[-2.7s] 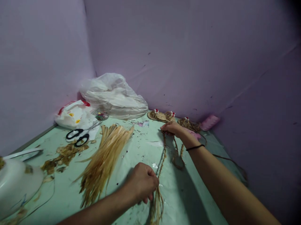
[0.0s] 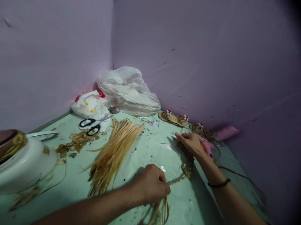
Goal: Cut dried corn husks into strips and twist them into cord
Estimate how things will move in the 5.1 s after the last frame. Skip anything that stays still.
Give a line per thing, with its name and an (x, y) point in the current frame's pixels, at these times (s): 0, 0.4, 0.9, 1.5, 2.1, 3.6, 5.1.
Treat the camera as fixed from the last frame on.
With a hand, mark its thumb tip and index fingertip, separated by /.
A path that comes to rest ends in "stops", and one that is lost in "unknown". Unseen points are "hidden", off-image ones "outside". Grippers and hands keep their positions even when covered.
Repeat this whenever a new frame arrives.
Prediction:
braided corn husk cord: (181, 177) (178, 167) (180, 166) (176, 168) (167, 175) (175, 145) (208, 171)
left hand: (165, 191)/(166, 194) (164, 191)/(166, 194) (164, 191)/(164, 194) (172, 146)/(166, 143) (172, 157)/(168, 144) unknown
right hand: (175, 136)/(177, 141) (171, 131)/(171, 133) (177, 131)/(176, 132) (174, 146)/(169, 145) (169, 157)/(165, 148) (182, 149)/(176, 140) (243, 147)/(253, 169)

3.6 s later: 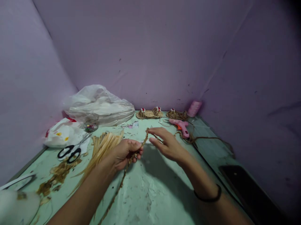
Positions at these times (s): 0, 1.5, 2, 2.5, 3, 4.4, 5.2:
braided corn husk cord: (145, 139) (169, 149) (142, 156) (146, 138) (139, 141) (142, 139) (141, 142)
right hand: (151, 140)/(147, 134) (190, 119)/(201, 133) (142, 154)/(142, 158) (153, 137)/(156, 137) (143, 143)/(139, 141) (140, 145)/(140, 142) (141, 146)/(139, 147)

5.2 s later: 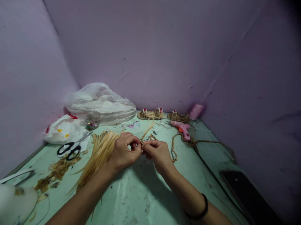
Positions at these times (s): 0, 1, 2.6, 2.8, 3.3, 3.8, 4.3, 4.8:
braided corn husk cord: (142, 142) (142, 143) (153, 128) (177, 157) (155, 131) stops
left hand: (138, 146)/(139, 149) (141, 142)/(139, 145) (157, 134)/(159, 132) (175, 153)/(177, 153) (158, 140)/(160, 138) (159, 141)/(160, 141) (159, 140)/(159, 137) (151, 129)/(152, 128)
right hand: (142, 146)/(140, 147) (140, 144)/(140, 152) (156, 123)/(155, 123) (166, 136)/(164, 137) (159, 130)/(156, 127) (156, 131)/(157, 132) (156, 129)/(155, 125) (157, 128)/(155, 128)

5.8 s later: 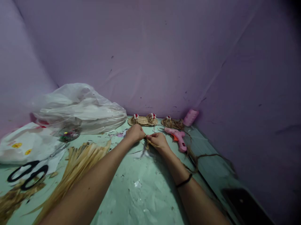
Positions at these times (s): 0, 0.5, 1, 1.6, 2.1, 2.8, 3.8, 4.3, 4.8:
braided corn husk cord: (147, 141) (150, 154) (146, 140) (147, 141) (147, 140) (146, 142) (147, 142) (146, 146) (146, 143)
left hand: (143, 135)/(143, 135) (147, 145)/(145, 144) (143, 148)/(144, 147) (143, 145)/(142, 149) (144, 148)/(142, 153) (143, 149)/(141, 155) (145, 150)/(144, 154) (144, 148)/(140, 152) (147, 146)/(145, 147)
right hand: (147, 137)/(147, 141) (146, 138)/(147, 143) (147, 140)/(146, 142) (152, 145)/(151, 146) (150, 141)/(152, 143) (150, 148)/(150, 149) (149, 147)/(149, 148) stops

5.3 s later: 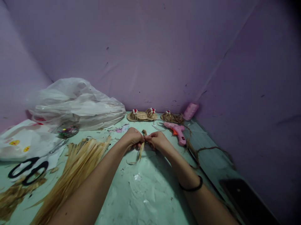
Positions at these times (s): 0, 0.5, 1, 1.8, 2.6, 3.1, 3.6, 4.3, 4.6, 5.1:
single corn husk strip: hidden hidden hidden hidden hidden hidden hidden (99, 157) (123, 149) (131, 155)
left hand: (143, 142)/(145, 143) (143, 141)/(140, 139) (145, 144)/(143, 143) (146, 139)/(147, 140) (146, 142)/(142, 140) (144, 141)/(141, 140) (138, 143)/(138, 143) (113, 138)/(111, 135) (138, 136)/(137, 139) (142, 141)/(142, 141)
right hand: (145, 140)/(148, 141) (145, 139)/(147, 141) (145, 140)/(146, 141) (148, 141)/(146, 141) (148, 147)/(146, 148) (147, 138)/(145, 140) (145, 141)/(148, 143) (145, 139)/(148, 143) (146, 141)/(145, 142) (147, 141)/(146, 143)

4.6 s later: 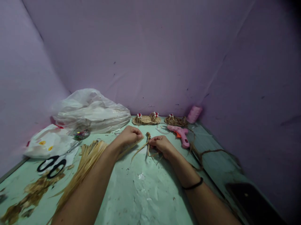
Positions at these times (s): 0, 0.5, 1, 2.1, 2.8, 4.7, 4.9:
single corn husk strip: (128, 150) (136, 156) (137, 154) (138, 154) (137, 155) (138, 158) (137, 160)
left hand: (141, 138)/(141, 141) (145, 143)/(146, 143) (144, 141)/(145, 143) (148, 141)/(146, 147) (146, 143)/(147, 144) (149, 145)/(148, 146) (149, 146)/(147, 147)

